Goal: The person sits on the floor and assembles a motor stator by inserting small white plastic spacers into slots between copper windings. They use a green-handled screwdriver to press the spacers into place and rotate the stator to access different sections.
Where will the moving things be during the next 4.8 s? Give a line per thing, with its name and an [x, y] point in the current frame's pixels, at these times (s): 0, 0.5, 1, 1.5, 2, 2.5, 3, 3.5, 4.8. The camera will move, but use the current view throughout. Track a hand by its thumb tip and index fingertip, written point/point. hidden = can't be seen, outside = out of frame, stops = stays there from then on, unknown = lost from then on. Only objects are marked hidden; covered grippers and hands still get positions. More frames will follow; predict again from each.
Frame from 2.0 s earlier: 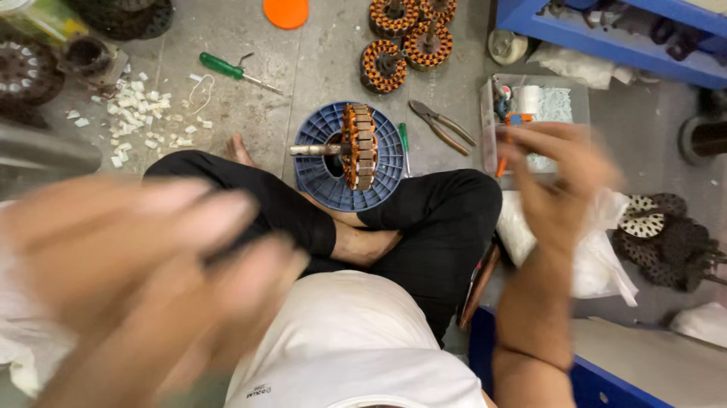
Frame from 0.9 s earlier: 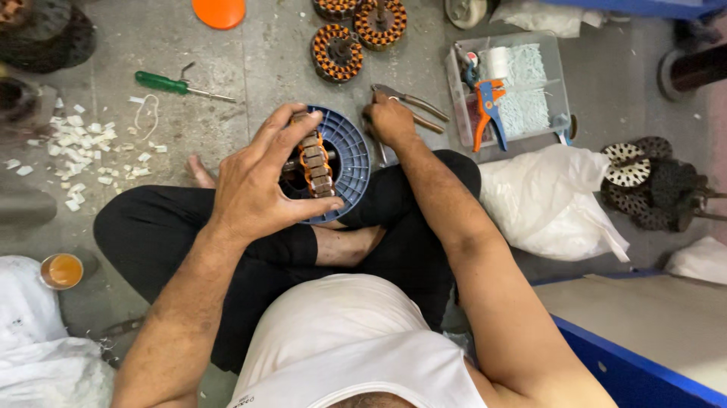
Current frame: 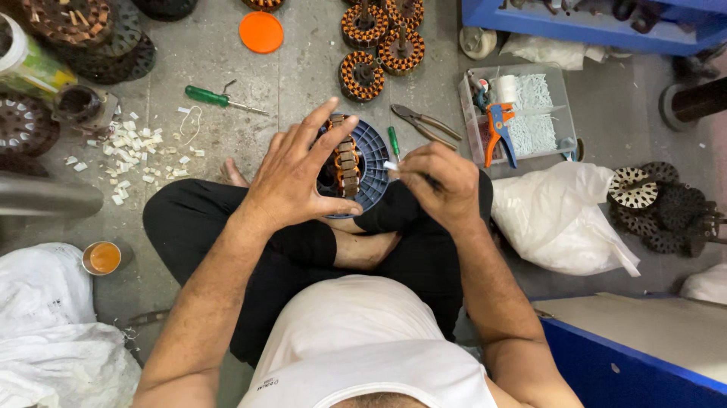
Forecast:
small white plastic spacer: [391, 165] [365, 220] [366, 214] [373, 189] [366, 172] [368, 170] [363, 171] [362, 171] hidden
left hand: [356, 217]/[353, 119] [359, 221]/[362, 214] [361, 219]/[356, 210] [362, 194]/[355, 180] [343, 177]/[350, 126] [344, 174]/[351, 130] [345, 175]/[352, 132] [342, 172]/[350, 131] [338, 179]/[349, 128]
right hand: [399, 172]/[405, 166] [379, 223]/[376, 215] [374, 219]/[375, 205] [379, 193]/[380, 172] [372, 181]/[374, 165] [372, 178]/[376, 164] [371, 179]/[373, 167] [374, 179]/[371, 165] [361, 177]/[362, 163]

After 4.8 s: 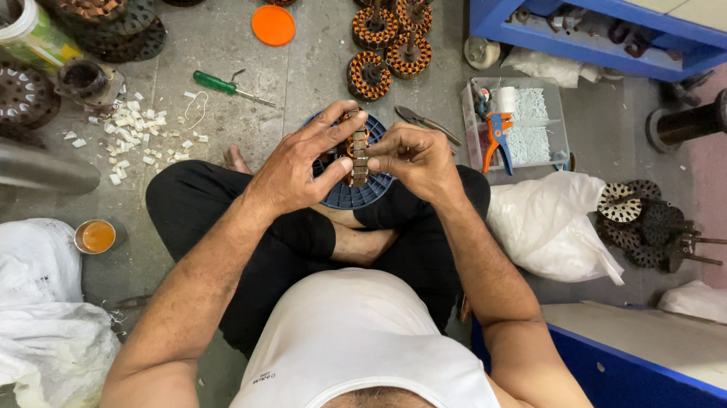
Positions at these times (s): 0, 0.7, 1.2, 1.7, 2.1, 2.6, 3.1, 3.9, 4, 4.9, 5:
copper-wound stator with steel shaft: [358, 151] [358, 146] [358, 144] [358, 144] [356, 142] [368, 158] [391, 127] [373, 145] stops
small white plastic spacer: hidden [368, 157] [368, 156] [369, 156] [428, 191] [463, 217] stops
green-handled screwdriver: [403, 139] [403, 139] [403, 139] [403, 139] [403, 139] [403, 139] [404, 136] [460, 134] [475, 132] [464, 159] [463, 159]
left hand: [348, 166]/[363, 116] [360, 187]/[364, 116] [362, 187]/[365, 116] [359, 186]/[363, 121] [360, 182]/[357, 115] [341, 165]/[381, 142] [389, 151]/[390, 105] [374, 196]/[394, 117] [380, 195]/[384, 109] [387, 201]/[365, 117] [377, 181]/[366, 114]
right hand: [370, 167]/[371, 153] [375, 161]/[376, 153] [374, 167]/[376, 152] [375, 158]/[379, 137] [438, 197]/[435, 188] [440, 183]/[436, 178] [390, 149]/[400, 149] [427, 142]/[440, 130] [440, 140]/[453, 130] [404, 170]/[441, 152] [401, 171]/[440, 152]

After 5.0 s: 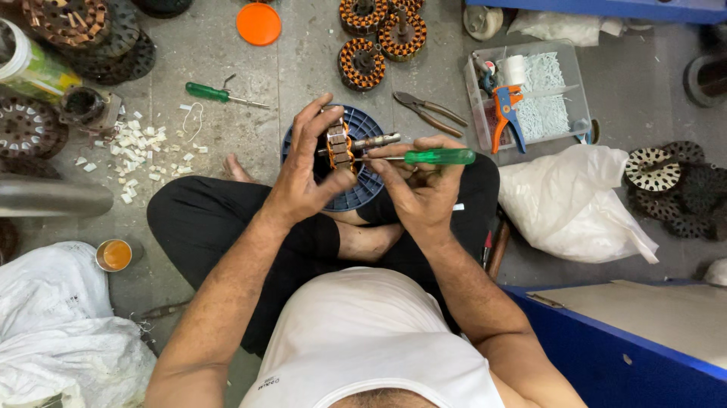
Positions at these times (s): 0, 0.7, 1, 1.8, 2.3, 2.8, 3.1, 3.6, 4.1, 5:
green-handled screwdriver: [424, 156] [409, 183] [404, 170] [408, 166] [403, 183] [383, 112] [347, 103] [387, 124] [385, 92] [405, 103]
left hand: [354, 179]/[336, 109] [330, 166]/[337, 110] [325, 167]/[339, 118] [325, 163]/[338, 118] [352, 180]/[327, 131] [350, 187]/[324, 150] [351, 188]/[325, 151] stops
right hand: [382, 165]/[419, 142] [371, 172]/[402, 162] [365, 166]/[401, 153] [368, 164]/[398, 153] [374, 173]/[400, 166] [361, 132]/[383, 87] [344, 133]/[339, 72] [359, 138]/[374, 109] [361, 123]/[379, 84] [374, 130]/[393, 100]

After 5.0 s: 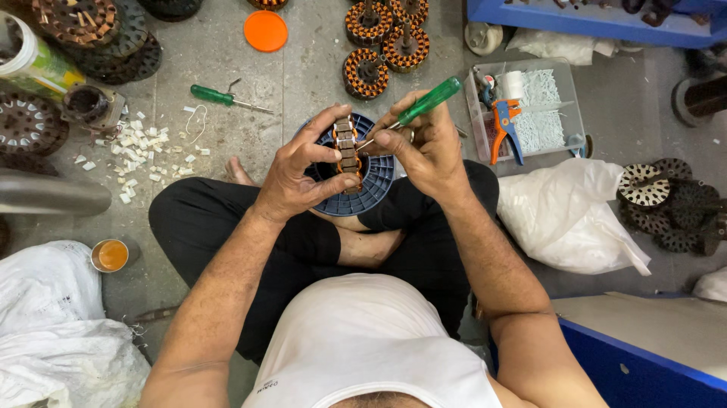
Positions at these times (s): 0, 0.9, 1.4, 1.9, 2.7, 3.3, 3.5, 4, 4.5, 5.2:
small white plastic spacer: hidden hidden [460, 206] [435, 198] [365, 162] stops
green-handled screwdriver: [417, 110] [410, 216] [387, 240] stops
left hand: [357, 190]/[339, 158] [363, 189]/[341, 148] [366, 188]/[335, 121] [356, 188]/[350, 127] [343, 169]/[346, 130] stops
right hand: [382, 136]/[401, 108] [423, 242]/[417, 220] [461, 211]/[475, 200] [440, 203]/[449, 189] [370, 174]/[372, 158] [368, 169]/[373, 157] stops

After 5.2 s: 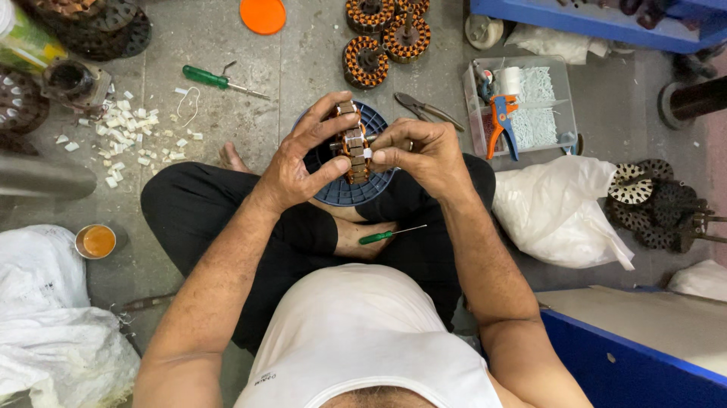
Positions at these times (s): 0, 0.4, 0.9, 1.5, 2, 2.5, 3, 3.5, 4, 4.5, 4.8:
copper-wound stator with steel shaft: [354, 143] [352, 141] [353, 138] [364, 144] [370, 136] [377, 135] [376, 135] [375, 136] [375, 135] [372, 137] [350, 154]
green-handled screwdriver: [387, 235] [387, 235] [387, 235] [380, 248] [386, 254] [475, 108] [459, 91] [455, 91] [451, 90] [456, 97] [455, 119]
left hand: [350, 165]/[355, 119] [348, 164]/[355, 118] [355, 176]/[354, 117] [388, 183]/[379, 134] [400, 166]/[382, 119] [402, 165]/[385, 118] [401, 166]/[386, 115] [403, 167]/[387, 119] [406, 162]/[389, 121] [403, 163]/[385, 123] [367, 184]/[363, 141]
right hand: [375, 158]/[376, 147] [371, 159]/[373, 148] [380, 157]/[380, 146] [392, 236]/[395, 234] [402, 251]/[398, 250] [446, 137]/[469, 106] [425, 112]/[456, 78] [420, 114]/[448, 84] [419, 112]/[446, 80] [423, 118]/[451, 86] [428, 133]/[438, 115]

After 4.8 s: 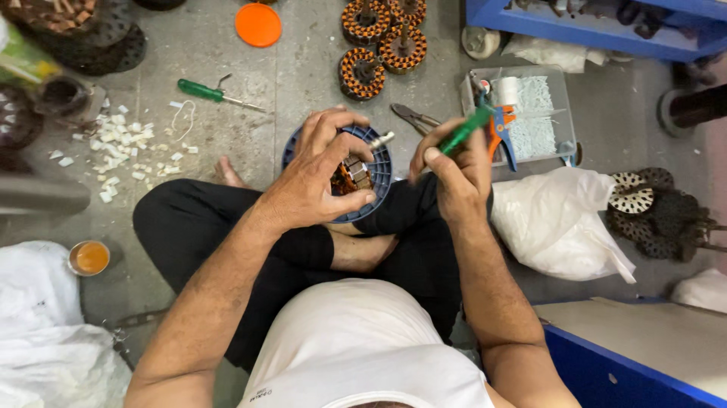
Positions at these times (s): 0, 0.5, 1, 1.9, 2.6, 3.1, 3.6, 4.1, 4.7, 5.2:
copper-wound stator with steel shaft: [352, 170] [350, 166] [348, 164] [349, 156] [346, 161] [346, 156] [351, 159] stops
green-handled screwdriver: [457, 138] [392, 149] [390, 153] [400, 141] [404, 140] [441, 158] [438, 165] [428, 180] [430, 166] [433, 186]
left hand: [369, 199]/[365, 157] [357, 210]/[364, 151] [358, 213]/[368, 146] [368, 198]/[355, 116] [363, 202]/[343, 119] [356, 194]/[340, 111] [343, 174]/[342, 113] [344, 170]/[359, 132] stops
right hand: [429, 149]/[439, 132] [366, 177]/[372, 169] [364, 180]/[368, 167] [366, 159]/[371, 150] [385, 153]/[377, 140] [414, 156]/[406, 151] [406, 164]/[421, 149] [383, 175]/[409, 161] [377, 168]/[411, 151] [383, 176]/[416, 167]

